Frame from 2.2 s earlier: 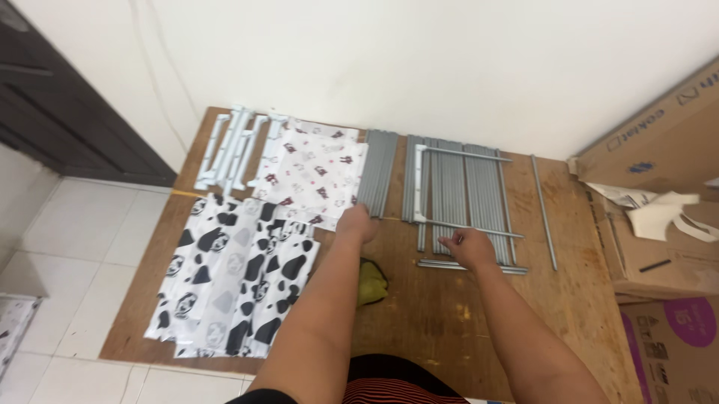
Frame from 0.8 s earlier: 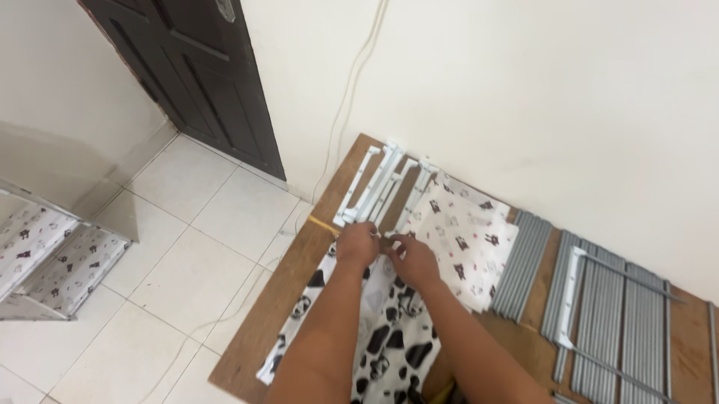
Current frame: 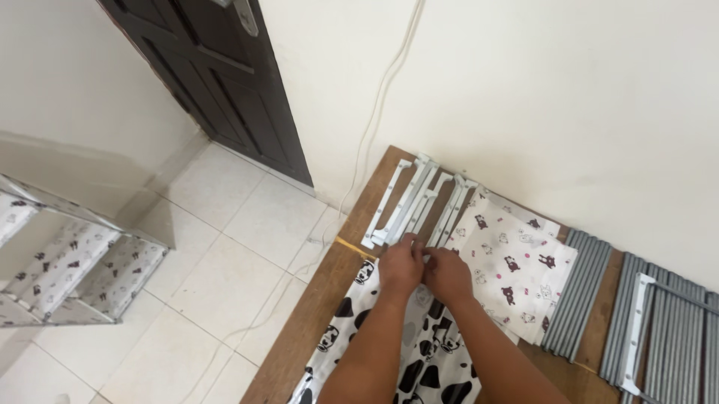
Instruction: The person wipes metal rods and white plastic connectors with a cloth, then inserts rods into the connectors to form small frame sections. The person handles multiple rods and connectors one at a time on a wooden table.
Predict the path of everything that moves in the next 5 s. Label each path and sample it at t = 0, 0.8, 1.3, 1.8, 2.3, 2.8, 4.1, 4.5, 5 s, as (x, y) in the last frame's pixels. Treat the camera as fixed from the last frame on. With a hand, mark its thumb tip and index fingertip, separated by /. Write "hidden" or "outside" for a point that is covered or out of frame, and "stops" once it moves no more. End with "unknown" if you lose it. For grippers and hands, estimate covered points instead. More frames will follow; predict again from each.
olive green cloth: outside outside outside (538, 393) (603, 353) (610, 364) (578, 389) (564, 384) (603, 375)
white plastic connector bar: (448, 211) (457, 254) (511, 316) (576, 308) (628, 332) (664, 403) outside (633, 388) outside
left hand: (417, 243)/(413, 240) (468, 298)/(467, 301) (517, 362)/(513, 344) (594, 359)/(581, 348) (623, 381)/(620, 390) outside outside outside outside
right hand: (422, 266)/(420, 253) (474, 358)/(464, 343) outside outside outside/(690, 392) outside outside outside/(671, 401) outside

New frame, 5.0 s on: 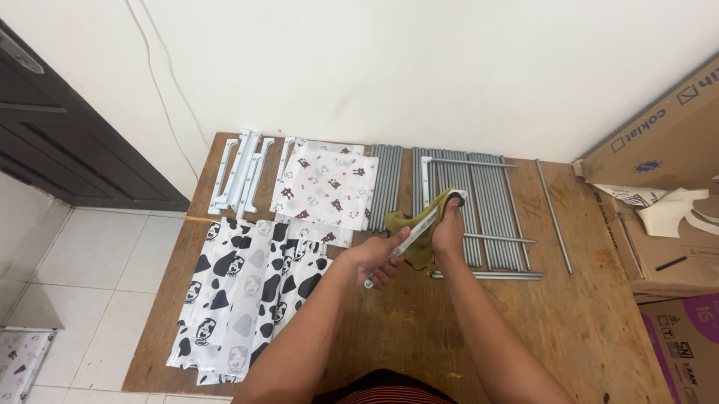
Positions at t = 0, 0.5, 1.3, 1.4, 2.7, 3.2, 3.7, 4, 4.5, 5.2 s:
olive green cloth: (420, 236) (415, 256) (422, 254) (423, 254) (429, 239) (415, 261) (426, 261) (424, 257) (414, 266) (421, 254)
left hand: (409, 226)/(387, 259) (407, 220)/(397, 255) (407, 235)/(393, 268) (407, 235)/(393, 268) (414, 224)/(397, 257) (409, 227)/(400, 261) (415, 236)/(411, 266) (415, 240)/(407, 265) (412, 237)/(406, 262) (409, 235)/(401, 261)
right hand: (457, 201)/(439, 201) (426, 217)/(417, 220) (446, 210)/(434, 215) (446, 211)/(434, 215) (458, 194)/(440, 201) (431, 226)/(416, 238) (437, 225)/(421, 237) (445, 219)/(432, 228) (433, 224)/(416, 231) (447, 205)/(429, 215)

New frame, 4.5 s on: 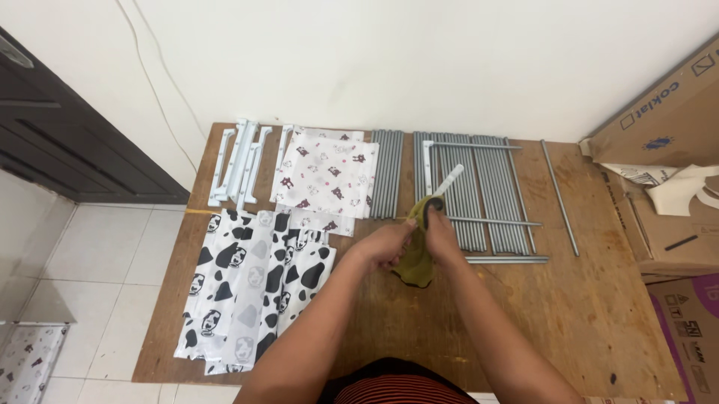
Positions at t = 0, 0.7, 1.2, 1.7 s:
olive green cloth: (417, 249) (423, 237) (431, 222) (428, 243)
white plastic connector bar: (422, 211) (424, 209) (417, 216) (414, 226)
left hand: (414, 221)/(408, 245) (410, 219)/(404, 245) (405, 220)/(406, 252) (402, 226)/(393, 259)
right hand: (435, 206)/(418, 214) (449, 187)/(431, 198) stops

